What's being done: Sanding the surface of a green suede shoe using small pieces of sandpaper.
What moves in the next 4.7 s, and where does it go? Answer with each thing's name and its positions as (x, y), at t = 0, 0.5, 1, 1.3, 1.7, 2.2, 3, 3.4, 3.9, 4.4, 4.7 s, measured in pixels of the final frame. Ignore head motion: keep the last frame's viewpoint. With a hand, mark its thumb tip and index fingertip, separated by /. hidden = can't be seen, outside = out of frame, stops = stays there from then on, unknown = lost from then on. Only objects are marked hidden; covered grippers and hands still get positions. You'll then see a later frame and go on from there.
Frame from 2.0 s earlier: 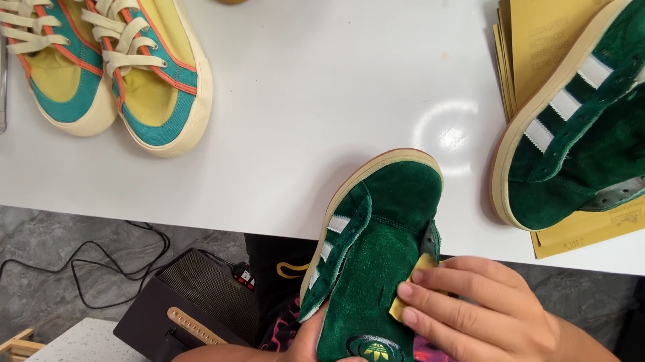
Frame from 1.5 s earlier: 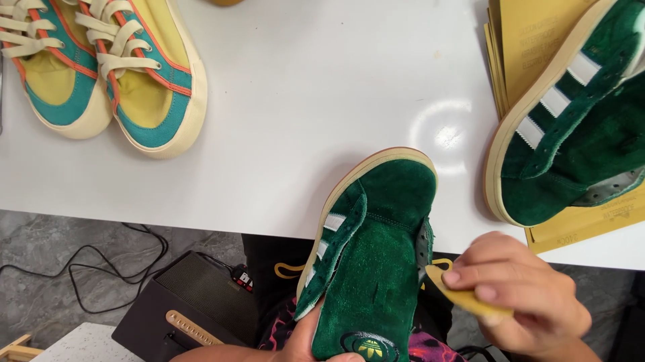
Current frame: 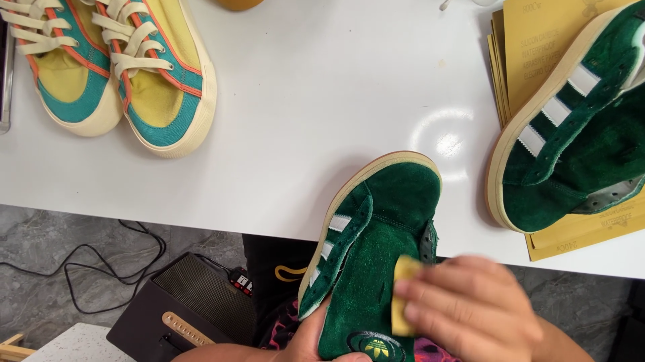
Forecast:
small piece of sandpaper: (404, 295) (406, 295) (453, 262) (440, 294) (404, 299) (406, 300) (400, 296) (402, 294) (423, 254) (401, 306) (409, 283)
left hand: (361, 353)/(354, 276) (361, 355)/(355, 277) (358, 347)/(346, 273) (359, 346)/(347, 271) (362, 349)/(362, 271) (360, 347)/(354, 272) (367, 348)/(363, 265) (371, 347)/(369, 263) (369, 349)/(364, 266) (370, 350)/(376, 265) (367, 348)/(378, 266)
right hand: (409, 318)/(405, 299) (411, 326)/(408, 303) (467, 272)/(480, 262) (454, 283)/(469, 270) (411, 321)/(407, 299) (414, 317)/(408, 295) (411, 324)/(405, 303) (411, 312)/(406, 292) (425, 265)/(429, 247) (415, 315)/(409, 298) (420, 308)/(412, 296)

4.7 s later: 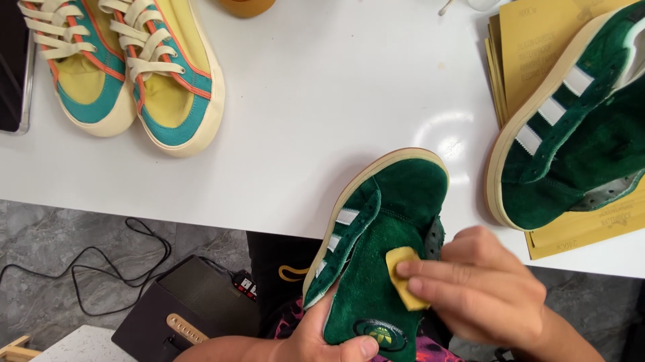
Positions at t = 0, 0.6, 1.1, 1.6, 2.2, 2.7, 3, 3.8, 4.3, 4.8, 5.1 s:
green suede sneaker: (378, 254) (378, 257) (375, 261) (370, 257) (375, 260) (377, 253) (382, 254) (365, 243) stops
small piece of sandpaper: (406, 278) (389, 307) (402, 271) (352, 311) (399, 310) (449, 284) (425, 304) (423, 308) (431, 341) (425, 315) (428, 306)
left hand: (366, 344)/(378, 264) (366, 342)/(377, 262) (367, 349)/(381, 257) (373, 358)/(380, 262) (369, 354)/(388, 256) (361, 340)/(374, 246) (361, 339)/(375, 245) (353, 324)/(350, 237) (352, 321)/(349, 235) (355, 321)/(354, 235) (358, 320)/(355, 234)
right hand: (417, 302)/(409, 289) (407, 308)/(402, 290) (404, 282)/(404, 269) (375, 303)/(364, 284) (405, 318)/(394, 311) (439, 301)/(444, 289) (432, 304)/(433, 297) (429, 327)/(440, 316) (438, 337)/(445, 329) (436, 327)/(441, 314) (433, 316)/(443, 309)

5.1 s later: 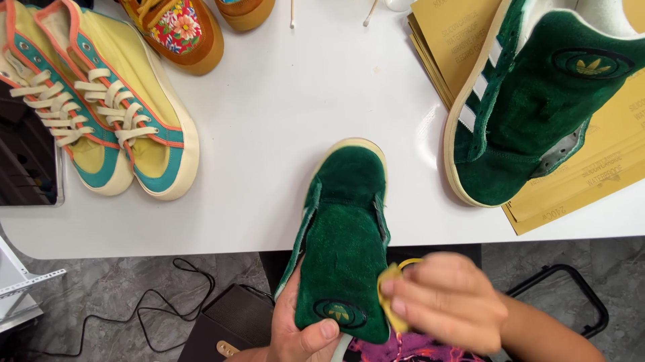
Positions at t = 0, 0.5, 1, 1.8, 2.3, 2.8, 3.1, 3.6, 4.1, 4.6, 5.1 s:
green suede sneaker: (343, 247) (341, 245) (344, 251) (335, 255) (336, 267) (332, 268) (329, 265) (322, 259) (309, 245) (332, 272) (347, 251)
small piece of sandpaper: (391, 299) (416, 261) (412, 236) (382, 230) (380, 213) (379, 205) (373, 208) (364, 207) (386, 185) (408, 232) (429, 208)
left hand: (332, 320)/(335, 242) (328, 322)/(331, 240) (349, 327)/(327, 241) (345, 326)/(323, 250) (334, 341)/(317, 329) (327, 337)/(303, 350) (344, 338)/(339, 349) (366, 351)/(345, 351) (338, 325)/(308, 326) (310, 331)/(294, 319) (327, 341)/(303, 325)
right hand: (400, 308)/(401, 299) (425, 263)/(427, 252) (426, 239)/(422, 231) (383, 233)/(385, 225) (386, 219)/(388, 209) (382, 211)/(389, 201) (378, 211)/(383, 203) (364, 210)/(367, 204) (393, 195)/(393, 186) (415, 234)/(421, 227) (429, 213)/(436, 208)

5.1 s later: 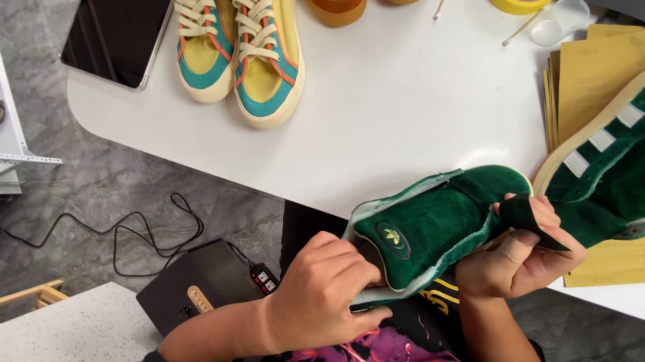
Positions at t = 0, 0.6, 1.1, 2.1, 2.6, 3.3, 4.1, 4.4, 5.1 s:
green suede sneaker: (428, 233) (419, 219) (415, 222) (375, 200) (379, 209) (393, 212) (401, 215) (404, 215) (407, 217)
small piece of sandpaper: (529, 221) (520, 198) (486, 252) (497, 235) (480, 227) (481, 199) (459, 191) stops
left hand: (380, 310)/(367, 287) (376, 289)/(364, 263) (362, 274)/(341, 263) (352, 273)/(335, 257) (351, 279)/(345, 250) (361, 294)/(383, 221) (375, 287)/(407, 194) (378, 287)/(409, 194) (383, 289)/(415, 192)
right hand: (528, 226)/(537, 224) (535, 211)/(548, 208) (492, 246)/(511, 248) (507, 247)/(512, 255) (463, 240)/(474, 224) (482, 225)/(488, 202) (466, 200)/(480, 188) (460, 217)/(465, 200) (451, 215)/(461, 205)

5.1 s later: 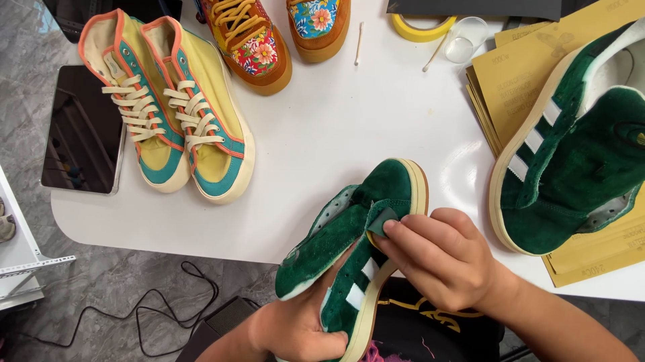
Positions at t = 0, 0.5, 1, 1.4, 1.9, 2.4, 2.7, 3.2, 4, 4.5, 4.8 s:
green suede sneaker: (352, 259) (354, 261) (355, 261) (357, 259) (357, 257) (359, 263) (360, 264) (361, 265) (359, 266) (366, 283) (368, 283)
small piece of sandpaper: (381, 226) (379, 232) (381, 238) (384, 233) (419, 251) (384, 236) (384, 241) (383, 246) (381, 237) (388, 257) (385, 273)
left hand: (344, 334)/(352, 236) (345, 338)/(351, 235) (343, 336)/(353, 234) (347, 337)/(356, 236) (345, 334)/(361, 233) (362, 349)/(355, 249) (363, 348)/(355, 249) (363, 347)/(357, 248) (362, 346)/(354, 241) (350, 356)/(363, 253) outside/(365, 258)
right hand: (381, 253)/(383, 244) (377, 267)/(375, 258) (382, 265)/(377, 253) (389, 269)/(377, 252) (428, 259)/(417, 248) (403, 256)/(393, 230) (403, 260)/(391, 233) (405, 262)/(391, 230) (403, 260)/(382, 238) (395, 279)/(388, 271) (397, 280)/(395, 275)

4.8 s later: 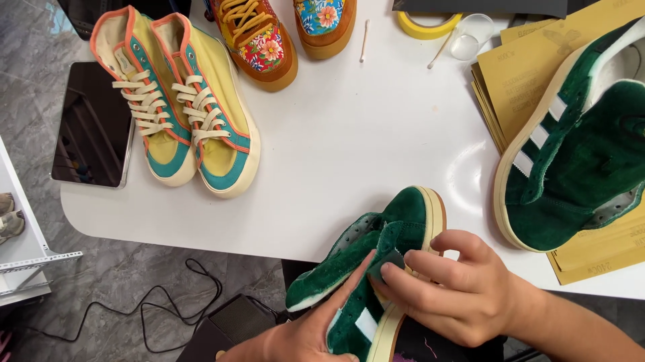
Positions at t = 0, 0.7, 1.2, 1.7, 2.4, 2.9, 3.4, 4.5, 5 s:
green suede sneaker: (369, 280) (367, 279) (367, 279) (370, 278) (370, 282) (367, 288) (355, 293) (366, 284) (374, 278)
small piece of sandpaper: (385, 268) (403, 249) (390, 261) (395, 245) (371, 273) (368, 286) (346, 317) (357, 297) (428, 294)
left hand: (354, 359)/(366, 255) (365, 361)/(362, 258) (359, 357)/(357, 260) outside/(362, 263) (358, 356)/(369, 258) (352, 357)/(369, 260) outside/(365, 257) (348, 352)/(371, 246) outside/(369, 262)
right hand: (397, 276)/(395, 271) (410, 259)/(403, 251) (400, 278)/(396, 273) (402, 280)/(391, 272) (382, 305)/(366, 300) (375, 307)/(359, 302) (364, 315)/(341, 323) (371, 308)/(354, 310) (430, 302)/(427, 280)

